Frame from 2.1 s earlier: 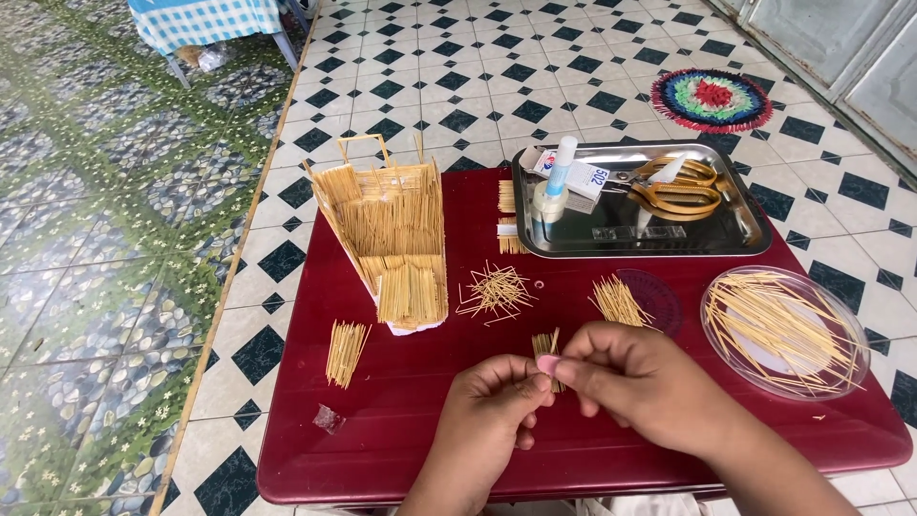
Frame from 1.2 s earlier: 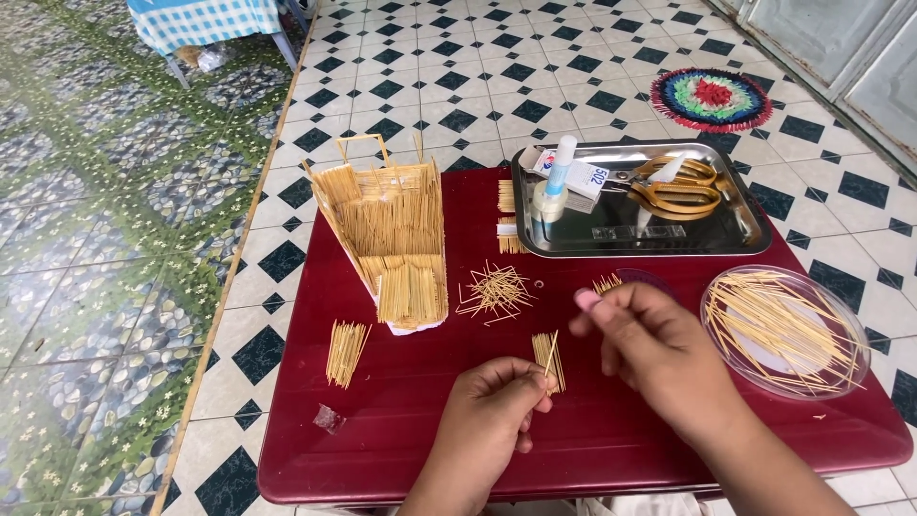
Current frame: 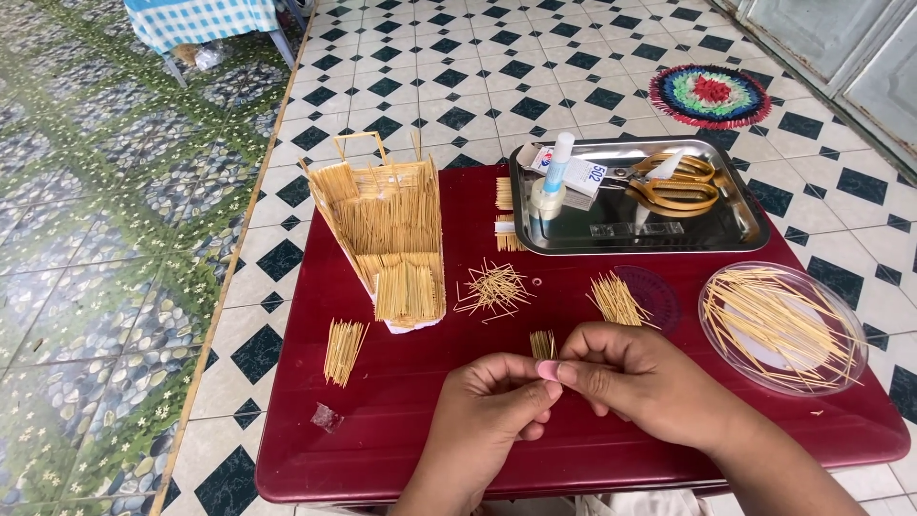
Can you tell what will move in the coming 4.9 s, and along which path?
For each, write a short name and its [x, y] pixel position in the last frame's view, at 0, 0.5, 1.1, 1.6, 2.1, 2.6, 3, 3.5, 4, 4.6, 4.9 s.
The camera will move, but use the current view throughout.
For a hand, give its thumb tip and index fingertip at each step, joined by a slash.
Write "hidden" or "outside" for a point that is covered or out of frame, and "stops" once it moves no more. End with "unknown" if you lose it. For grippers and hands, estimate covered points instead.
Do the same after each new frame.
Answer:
pink sanding block: [549, 370] [553, 339] [547, 364] [595, 358] [595, 367] [589, 372] [588, 373] [587, 373] [585, 373] [595, 360] [598, 356]
single toothpick: [550, 368] [552, 370] [550, 369] [545, 371] [550, 370] [549, 375] [548, 375] [550, 377] [549, 376] [520, 362] [533, 366]
left hand: [555, 387]/[554, 383] [547, 388]/[556, 385] [548, 387]/[558, 393] [539, 381]/[553, 375] [547, 380]/[558, 378] [551, 379]/[556, 386] [546, 380]/[560, 381] [557, 385]/[555, 388] [547, 377]/[557, 384] [520, 377]/[519, 371] [526, 382]/[525, 372]
right hand: [561, 371]/[565, 394] [565, 346]/[568, 367] [560, 369]/[564, 387] [566, 412]/[555, 326] [557, 424]/[544, 332] [557, 430]/[542, 339] [557, 429]/[543, 341] [560, 431]/[545, 341] [562, 426]/[544, 339] [564, 391]/[560, 325] [581, 374]/[565, 330]

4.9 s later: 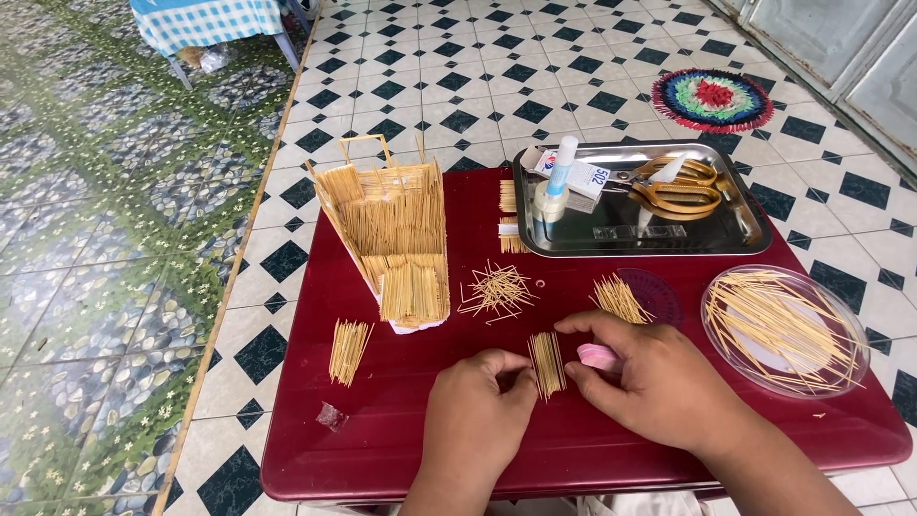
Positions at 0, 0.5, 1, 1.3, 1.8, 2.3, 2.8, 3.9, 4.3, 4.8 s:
pink sanding block: [598, 357] [607, 362] [591, 381] [577, 386] [582, 383] [584, 494] [621, 350] [602, 365] [610, 355] [615, 327]
left hand: [525, 382]/[525, 373] [518, 372]/[557, 354] [532, 382]/[564, 355] [536, 391]/[573, 367] [530, 384]/[568, 364] [485, 334]/[507, 388] [591, 424]/[539, 343] [606, 448]/[557, 354] [603, 433]/[553, 358] [601, 427]/[550, 350]
right hand: [580, 375]/[565, 331] [578, 371]/[573, 356] [575, 377]/[584, 366] [568, 385]/[580, 367] [575, 378]/[586, 368] outside [620, 366]/[608, 349] [596, 377]/[577, 355] [609, 370]/[589, 342] [620, 343]/[623, 334]

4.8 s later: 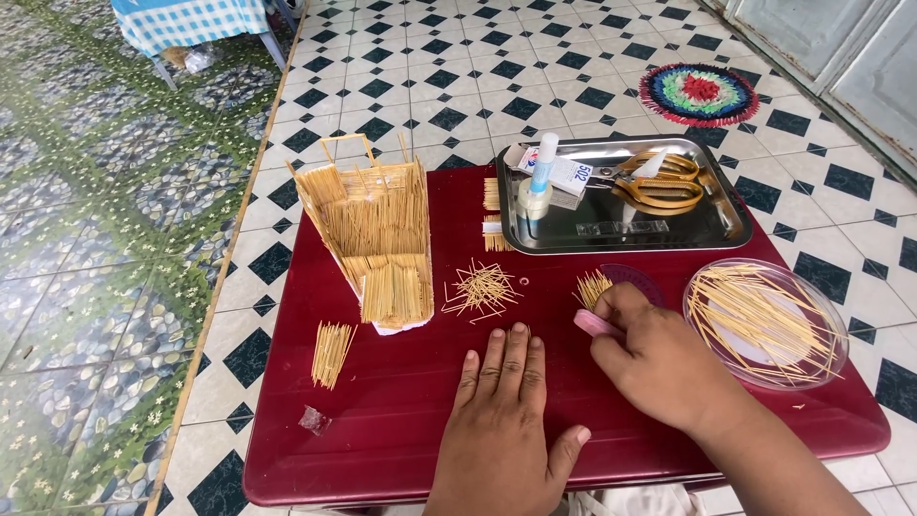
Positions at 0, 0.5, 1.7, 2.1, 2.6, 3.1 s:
pink sanding block: [595, 324] [660, 264] [659, 292] stops
small bundle of toothpicks: [518, 356] [518, 356] [497, 357] [471, 365] [492, 346] [496, 344]
left hand: [582, 424]/[532, 348] [499, 378]/[493, 339] [441, 340]/[451, 318] [467, 379]/[464, 347] [489, 361]/[491, 337] [508, 358]/[496, 328]
right hand: [600, 339]/[603, 330] [661, 275]/[678, 265] [513, 371]/[526, 362] [506, 367]/[506, 363] [516, 357]/[509, 330] [568, 339]/[551, 315]

